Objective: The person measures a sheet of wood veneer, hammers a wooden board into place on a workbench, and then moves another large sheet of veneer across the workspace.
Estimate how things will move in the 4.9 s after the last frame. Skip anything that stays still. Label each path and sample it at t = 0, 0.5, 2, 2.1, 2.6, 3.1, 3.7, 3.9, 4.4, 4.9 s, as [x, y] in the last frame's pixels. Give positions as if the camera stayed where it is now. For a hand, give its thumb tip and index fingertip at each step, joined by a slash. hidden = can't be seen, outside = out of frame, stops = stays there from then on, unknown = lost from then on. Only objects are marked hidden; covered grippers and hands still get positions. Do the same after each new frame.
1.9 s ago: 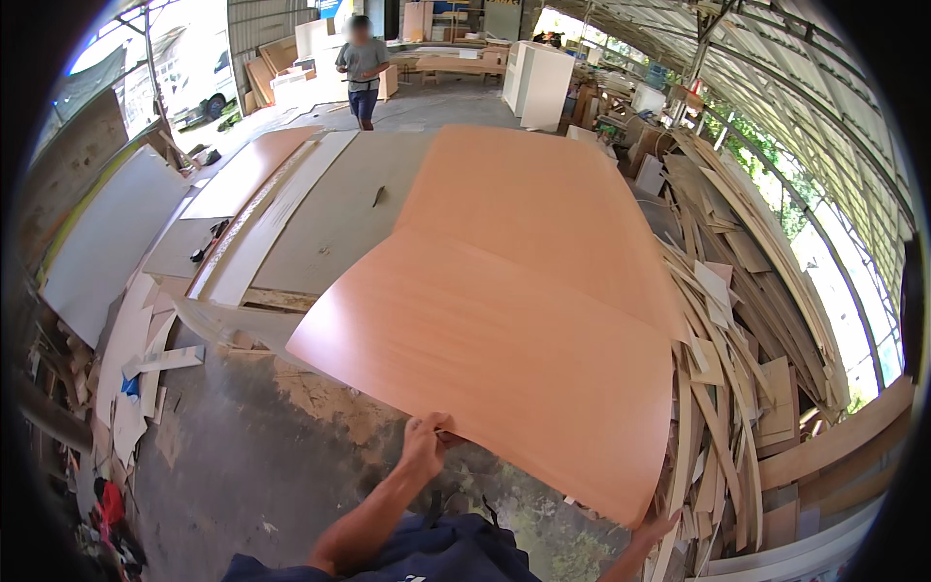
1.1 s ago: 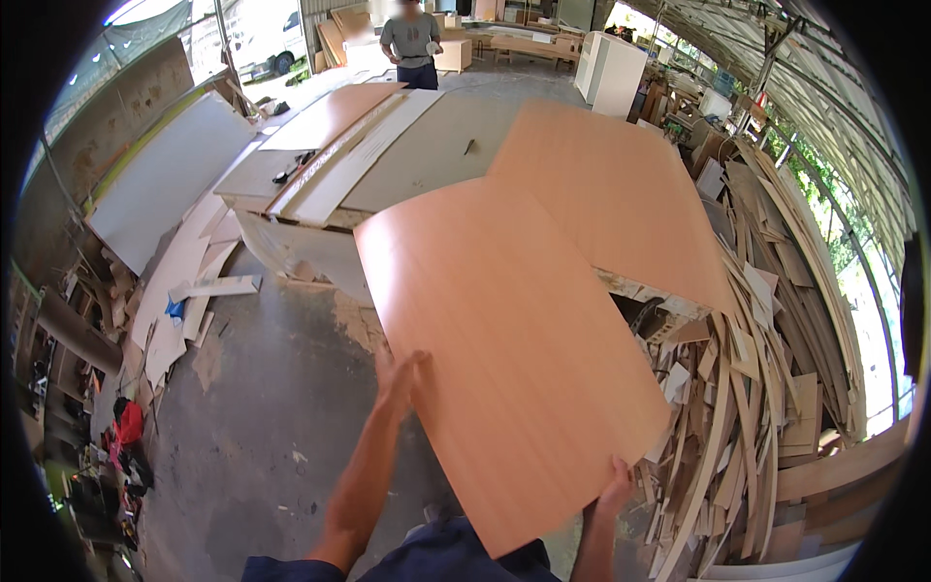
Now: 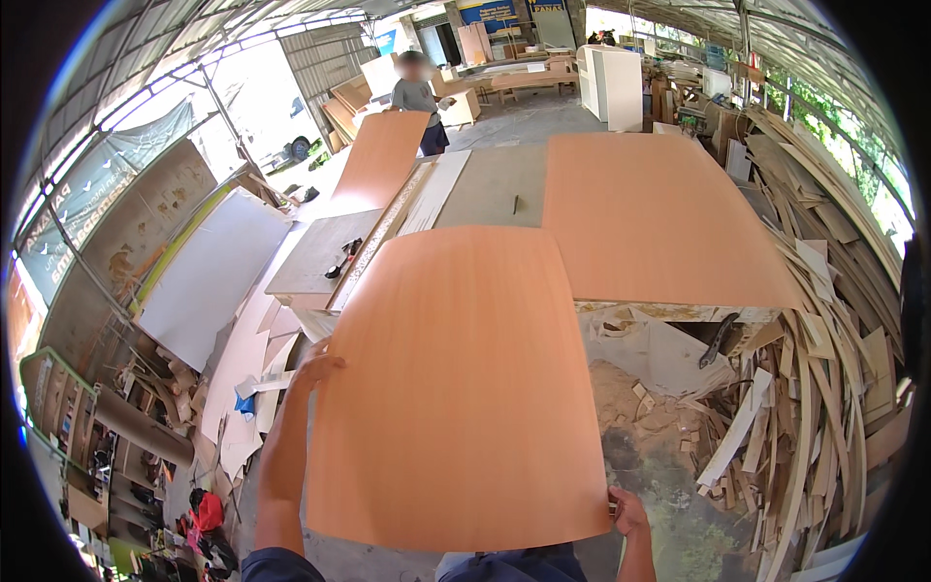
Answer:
orange wood-grain veneer sheet: [458, 371] [429, 367] [442, 335] [441, 332] [457, 334] [444, 312] [464, 314] [466, 307] [461, 266] [483, 267]
left hand: [344, 364]/[341, 345] [336, 366]/[334, 358] [418, 300]/[408, 286] [417, 299]/[405, 284] unknown
right hand: [617, 486]/[602, 489] [530, 500]/[551, 479] [526, 499]/[539, 487] [525, 496]/[539, 484] [517, 481]/[538, 470] [522, 472]/[543, 463] [524, 449]/[544, 439] [529, 437]/[549, 427] [545, 399]/[564, 389] [544, 356]/[568, 356]

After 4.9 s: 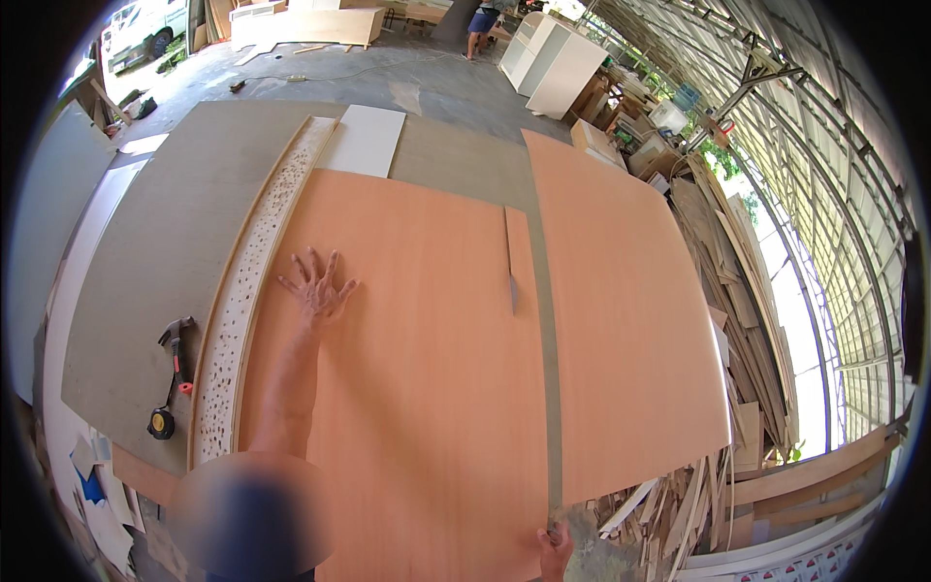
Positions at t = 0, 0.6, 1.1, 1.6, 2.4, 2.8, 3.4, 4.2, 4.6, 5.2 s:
orange wood-grain veneer sheet: [407, 349] [406, 348] [410, 331] [404, 313] [415, 265] [413, 248] [419, 215] [420, 193] [421, 189] [414, 158]
right hand: [539, 534]/[557, 522] outside [458, 567]/[446, 569] [452, 515]/[444, 511] [442, 422]/[432, 422] [437, 405]/[426, 408] [444, 351]/[437, 351] [451, 309]/[446, 315] [451, 300]/[444, 305] [480, 236]/[473, 231]

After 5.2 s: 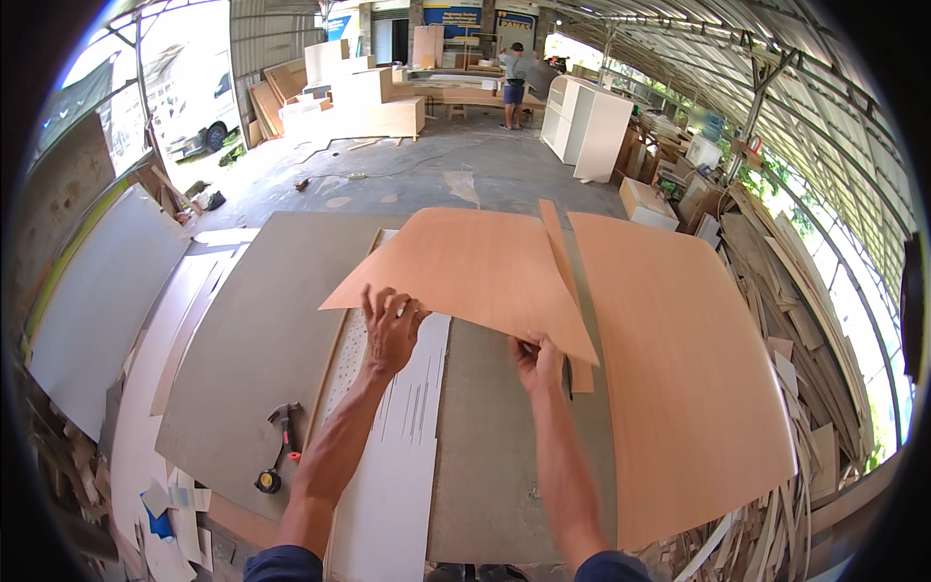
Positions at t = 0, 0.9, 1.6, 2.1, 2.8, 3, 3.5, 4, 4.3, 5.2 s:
orange wood-grain veneer sheet: [473, 269] [382, 393] [261, 352] [236, 335] [261, 335] [280, 321] [269, 309] stops
large orange wood-grain veneer sheet: [684, 364] [684, 364] [684, 364] [684, 364] [684, 364] [684, 364] [684, 364] [684, 364] [684, 364] [704, 378]
left hand: [425, 315]/[417, 310] [320, 483]/[309, 471] [168, 454]/[166, 446] [147, 413]/[147, 404] [201, 409]/[200, 404] [200, 393]/[203, 393] [232, 421]/[224, 416] [550, 561]/[554, 556] [585, 533]/[582, 525] [575, 512]/[559, 505]
right hand: [532, 331]/[527, 328] outside [381, 448]/[368, 446] [292, 420]/[297, 409] [295, 393]/[299, 383] [302, 462]/[300, 453] outside outside outside [759, 486]/[751, 483]

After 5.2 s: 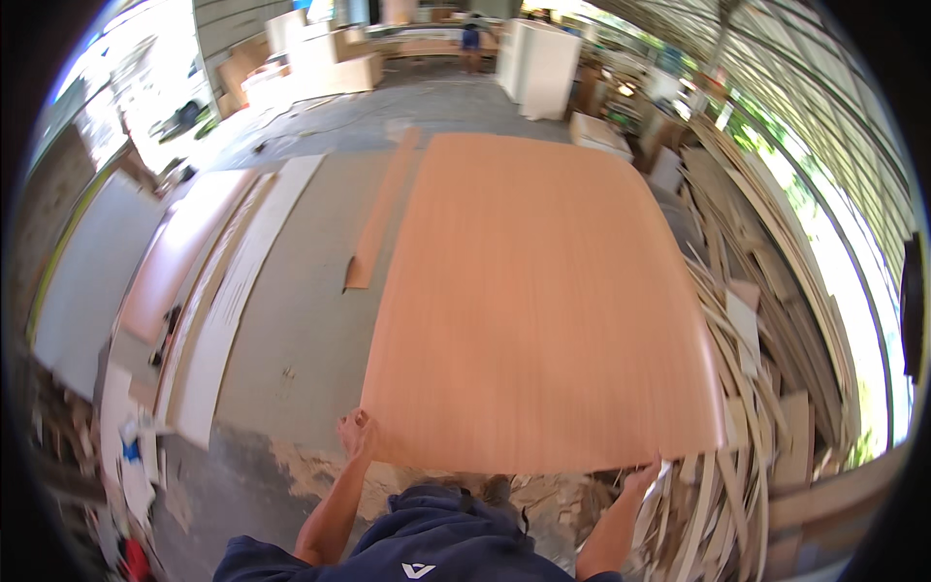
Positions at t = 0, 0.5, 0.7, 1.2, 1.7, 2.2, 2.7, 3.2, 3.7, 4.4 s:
large orange wood-grain veneer sheet: [545, 291] [529, 301] [521, 300] [539, 289] stops
narrow orange veneer strip: [384, 201] [384, 201] [384, 201] [384, 201] [377, 206] [384, 202] [388, 198] [392, 187] [447, 296] [463, 421]
left hand: [370, 423]/[357, 413] [377, 442]/[361, 434] [363, 428]/[347, 420] [339, 407]/[321, 404] [352, 413]/[329, 409] [356, 415]/[330, 411] [361, 416]/[334, 413] [359, 415]/[333, 411] [360, 404]/[342, 398] [432, 538]/[430, 519]
right hand: [657, 452]/[650, 445] [655, 450]/[650, 448] [660, 450]/[657, 457] [431, 331]/[435, 317] [386, 295]/[389, 276] [385, 282]/[407, 267] [397, 285]/[399, 260] [420, 247]/[419, 240] [477, 428]/[476, 408] [469, 524]/[462, 510]

